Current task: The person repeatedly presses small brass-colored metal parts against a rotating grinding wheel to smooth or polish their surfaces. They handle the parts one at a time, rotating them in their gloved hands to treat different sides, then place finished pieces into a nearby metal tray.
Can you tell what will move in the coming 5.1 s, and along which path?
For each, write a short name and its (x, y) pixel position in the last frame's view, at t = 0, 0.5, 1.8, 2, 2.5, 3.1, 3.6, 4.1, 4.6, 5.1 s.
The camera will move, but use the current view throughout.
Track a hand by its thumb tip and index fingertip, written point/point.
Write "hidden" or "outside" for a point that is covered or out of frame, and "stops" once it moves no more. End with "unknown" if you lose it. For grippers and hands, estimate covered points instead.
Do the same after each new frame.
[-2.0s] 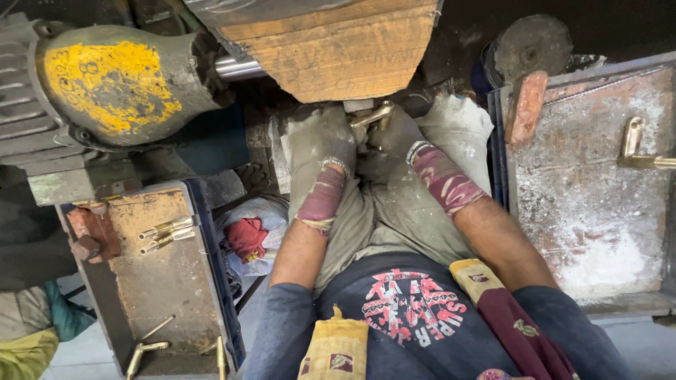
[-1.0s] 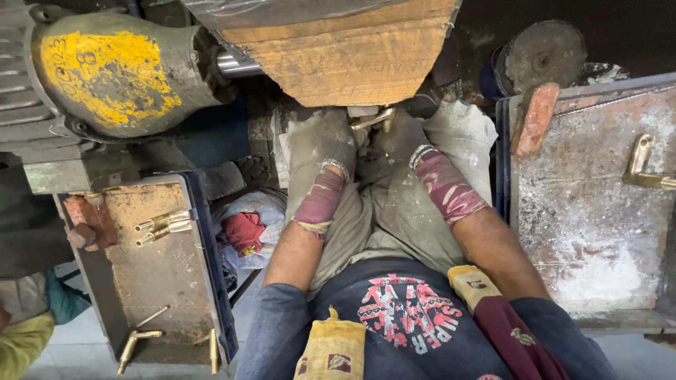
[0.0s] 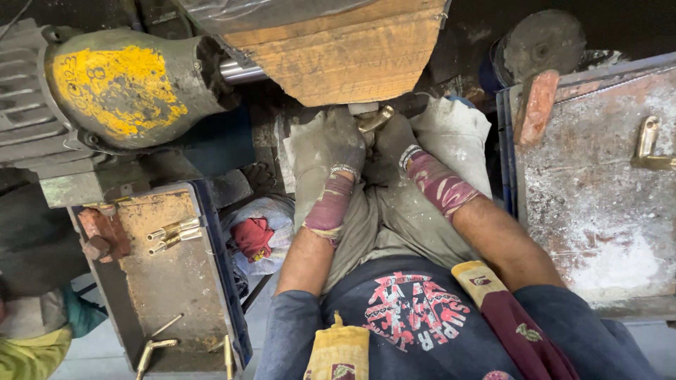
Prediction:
brass lever handle: (376, 120) (390, 121) (396, 132) (400, 131) (406, 128) (409, 128) (416, 126) (407, 121) (404, 204) (392, 214)
left hand: (361, 130)/(351, 118) (365, 113)/(365, 115) (351, 99)/(404, 102) (355, 101)/(406, 104) (363, 99)/(407, 101) (364, 99)/(413, 106) (376, 99)/(415, 108) (361, 99)/(408, 111) (325, 173)/(313, 142) (360, 158)/(376, 146)
right hand: (366, 126)/(362, 122) (383, 143)/(392, 139) (382, 155)/(386, 156) (387, 154)/(390, 157) (390, 150)/(389, 150) (394, 151)/(391, 151) (397, 148)/(400, 142) (391, 137)/(393, 138) (398, 234)/(399, 207) (386, 239)/(391, 218)

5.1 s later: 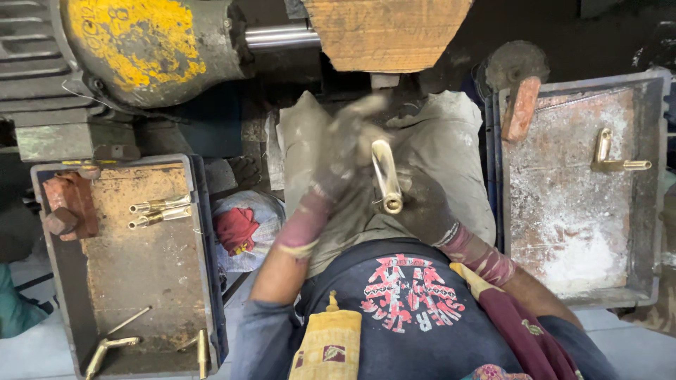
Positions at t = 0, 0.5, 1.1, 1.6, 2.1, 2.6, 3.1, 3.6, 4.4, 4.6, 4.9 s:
brass lever handle: (386, 175) (394, 174) (397, 177) (392, 145) (385, 114) (383, 112) (388, 137) (386, 107) (385, 108) (388, 108) (381, 110)
left hand: (359, 118)/(374, 110) (388, 96)/(425, 108) (395, 107)/(414, 113) (354, 97)/(394, 107) (350, 76)/(387, 84) (350, 79)/(378, 80) (366, 128)/(355, 94) (366, 112)/(359, 83) (362, 113)/(356, 108) (362, 115)/(357, 104) (363, 117)/(353, 108)
right hand: (378, 201)/(385, 178) (381, 199)/(389, 179) (379, 203)/(384, 176) (383, 171)/(390, 156) (375, 129)/(378, 122) (371, 128)/(373, 123) (385, 151)/(386, 133) (379, 124)/(377, 108) (380, 119)/(380, 118) (384, 115)/(384, 116) (377, 116)/(377, 114)

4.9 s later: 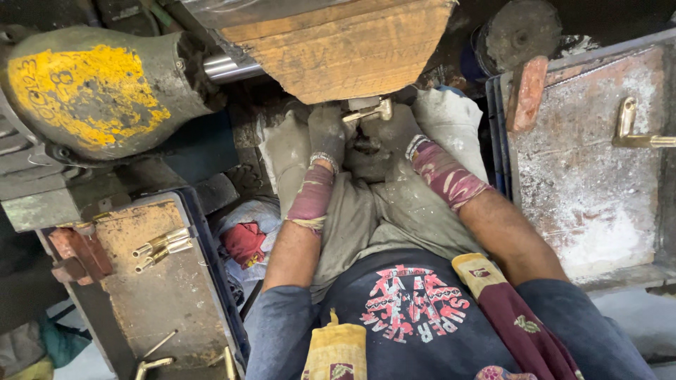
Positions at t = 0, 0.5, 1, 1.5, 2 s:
brass lever handle: (370, 113) (364, 118) (364, 118) (370, 107) (369, 188)
left hand: (353, 119)/(341, 112) (343, 123)/(332, 103) (343, 122)/(333, 108) (344, 111)/(339, 111) (322, 143)/(355, 130)
right hand: (365, 124)/(365, 120) (361, 126)/(363, 122) (361, 125)/(363, 121) (366, 122)/(368, 122) (373, 220)/(364, 205)

